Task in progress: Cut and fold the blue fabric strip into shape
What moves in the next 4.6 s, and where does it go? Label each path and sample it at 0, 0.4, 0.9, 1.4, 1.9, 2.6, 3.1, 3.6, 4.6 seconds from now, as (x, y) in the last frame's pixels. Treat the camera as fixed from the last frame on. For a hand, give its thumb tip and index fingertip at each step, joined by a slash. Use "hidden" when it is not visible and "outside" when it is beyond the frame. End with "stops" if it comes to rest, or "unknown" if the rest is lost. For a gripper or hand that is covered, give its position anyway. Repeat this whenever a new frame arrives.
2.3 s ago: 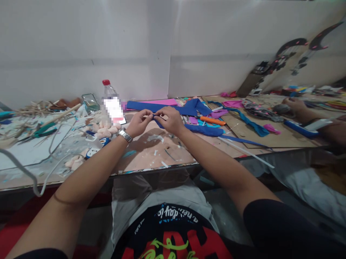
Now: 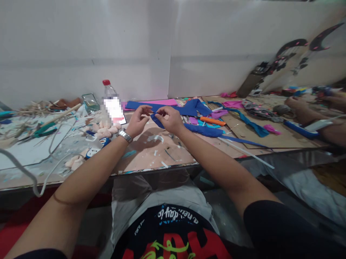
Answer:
left hand: (151, 117)/(152, 109) (154, 116)/(154, 115) (154, 116)/(154, 118) (153, 114)/(153, 116) (154, 115)/(155, 117) (153, 114)/(154, 116) (153, 114)/(154, 120) (157, 121)/(151, 123) (150, 121)/(154, 115)

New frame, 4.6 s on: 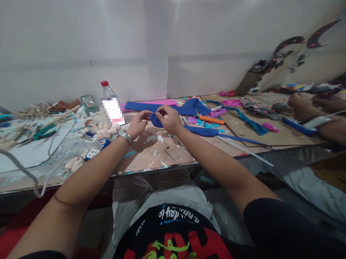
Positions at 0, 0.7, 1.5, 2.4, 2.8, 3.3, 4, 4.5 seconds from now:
left hand: (149, 121)/(153, 115) (155, 116)/(155, 117) (154, 116)/(155, 117) (154, 114)/(155, 117) (157, 122)/(153, 115) (157, 122)/(154, 113) (156, 121)/(156, 119) (157, 121)/(158, 122)
right hand: (155, 112)/(157, 114) (150, 118)/(155, 120) (151, 118)/(155, 120) (154, 117)/(153, 117) (156, 114)/(156, 114) (156, 114)/(157, 116) stops

